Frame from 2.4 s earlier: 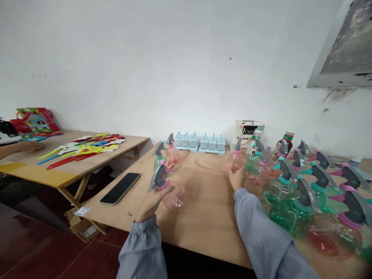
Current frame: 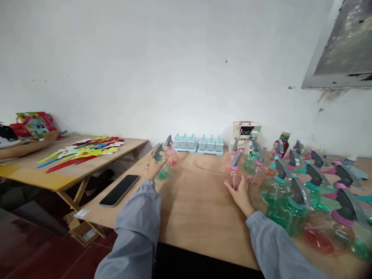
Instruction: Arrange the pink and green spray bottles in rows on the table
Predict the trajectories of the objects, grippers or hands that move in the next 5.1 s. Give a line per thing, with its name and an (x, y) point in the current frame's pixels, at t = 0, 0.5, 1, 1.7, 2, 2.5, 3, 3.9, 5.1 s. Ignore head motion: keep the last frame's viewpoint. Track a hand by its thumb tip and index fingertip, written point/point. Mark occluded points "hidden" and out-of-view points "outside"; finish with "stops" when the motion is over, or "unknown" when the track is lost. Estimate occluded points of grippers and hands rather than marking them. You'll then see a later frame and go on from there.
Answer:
pink spray bottle: (171, 154) (171, 154) (171, 154) (171, 154) (171, 154) (171, 154) (172, 155) (193, 185) (195, 185)
green spray bottle: (161, 167) (190, 201) (198, 198) (198, 199) (203, 199) (225, 200) (227, 198) (226, 196) (225, 195)
left hand: (168, 158)/(159, 153) (194, 182)/(197, 175) (199, 177)/(197, 178) (201, 174)/(199, 178) (206, 174)/(203, 180) (241, 195)/(227, 168) (176, 146)/(166, 140) (202, 168)/(199, 168) (201, 168)/(199, 172)
right hand: (226, 183)/(239, 173) (225, 185)/(236, 174) (226, 185)/(237, 174) (226, 185)/(239, 173) (227, 185)/(239, 172) (220, 205)/(226, 183) (223, 200)/(227, 183) stops

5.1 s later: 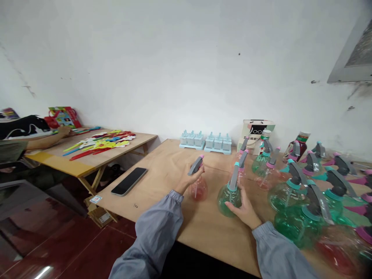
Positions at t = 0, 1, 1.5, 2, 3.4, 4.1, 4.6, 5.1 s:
pink spray bottle: (198, 184) (178, 148) stops
green spray bottle: (230, 196) (223, 197) (213, 197) (202, 202) (170, 174) (165, 159) (166, 156) (166, 156)
pink spray bottle: (241, 170) (241, 170) (241, 170) (241, 170) (236, 178) (226, 185) (216, 187) (195, 190)
pink spray bottle: (243, 149) (243, 149) (243, 149) (243, 149) (243, 149) (243, 149) (243, 149) (240, 161)
left hand: (206, 167)/(204, 170) (183, 143)/(179, 140) (224, 188)/(224, 170) (201, 170)/(206, 172) (176, 162)/(176, 155) (169, 158)/(161, 158) (188, 171)/(180, 157) (202, 180)/(204, 172)
right hand: (226, 200)/(232, 184) (222, 208)/(225, 185) (213, 209)/(218, 183) (242, 185)/(250, 175) (231, 187)/(245, 175) (222, 192)/(233, 179) (211, 199)/(221, 181) (231, 170)/(246, 165)

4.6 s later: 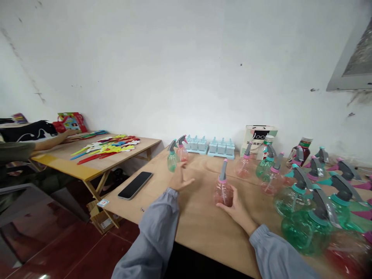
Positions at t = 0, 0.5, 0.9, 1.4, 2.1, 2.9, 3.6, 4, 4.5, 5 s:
pink spray bottle: (223, 191) (204, 193) (203, 206) (203, 199) (201, 194) (162, 171) (166, 169) stops
pink spray bottle: (245, 164) (246, 166) (245, 165) (237, 175) (236, 187) (233, 193) (220, 198) (215, 199) (211, 206) (212, 204)
green spray bottle: (306, 227) (306, 227) (306, 227) (306, 227) (306, 227) (306, 227) (306, 227) (270, 205) (241, 187) (242, 184)
left hand: (194, 175)/(185, 161) (209, 184)/(210, 176) (200, 184)/(207, 181) (199, 188)/(206, 180) (194, 182)/(198, 175) (165, 158)/(153, 152) (227, 188)/(224, 171) (216, 181)/(220, 174) (215, 182)/(217, 182) (209, 177)/(211, 178)
right hand: (217, 203)/(226, 185) (236, 174)/(250, 169) (236, 169)/(252, 167) (231, 182)/(244, 176) (231, 197)/(243, 187) (228, 203)/(241, 192) unknown

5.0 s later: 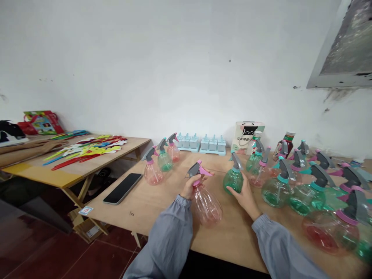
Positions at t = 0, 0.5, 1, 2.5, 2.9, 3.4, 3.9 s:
pink spray bottle: (205, 201) (204, 202) (160, 198) (139, 186) stops
green spray bottle: (233, 179) (234, 178) (234, 179) (214, 188) (215, 201) (215, 199) (213, 202)
green spray bottle: (277, 188) (277, 188) (277, 188) (277, 188) (261, 185) (247, 186) (248, 186)
left hand: (201, 174)/(204, 174) (202, 174)/(204, 176) (166, 177)/(162, 174) (210, 173)/(210, 163) (207, 177)/(213, 171) stops
right hand: (228, 185)/(240, 171) (228, 186)/(240, 172) (229, 186)/(240, 172) (279, 183)/(306, 181) (253, 181)/(270, 175) (241, 186)/(255, 176) (242, 186)/(255, 176)

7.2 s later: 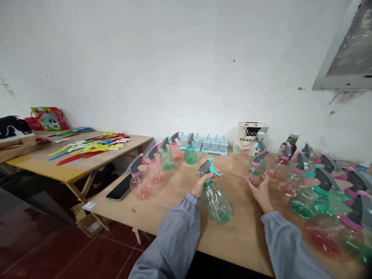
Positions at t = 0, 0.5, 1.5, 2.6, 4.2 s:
green spray bottle: (217, 198) (210, 193) (183, 160) stops
pink spray bottle: (254, 173) (254, 173) (232, 180) (211, 186) (211, 195)
green spray bottle: (259, 160) (259, 160) (259, 160) (257, 163) (242, 184)
left hand: (213, 171)/(217, 173) (213, 170)/(212, 171) (189, 155)/(177, 150) (215, 178)/(211, 173) (209, 172)/(208, 175)
right hand: (247, 179)/(263, 172) (245, 180)/(261, 173) (227, 192)/(235, 179) (248, 166)/(263, 162) (237, 193)/(249, 179)

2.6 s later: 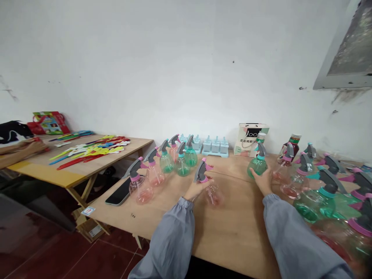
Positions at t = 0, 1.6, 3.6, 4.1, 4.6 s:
pink spray bottle: (211, 191) (211, 199) (173, 177) stops
green spray bottle: (258, 165) (243, 187) (210, 201) (212, 201) (217, 206)
pink spray bottle: (343, 235) (343, 235) (343, 235) (265, 205) (247, 182)
left hand: (216, 181)/(211, 175) (209, 175)/(209, 178) (214, 187)/(210, 171) (217, 183)/(220, 173) (214, 178)/(219, 178)
right hand: (249, 168)/(264, 164) (239, 195)/(250, 181) unknown

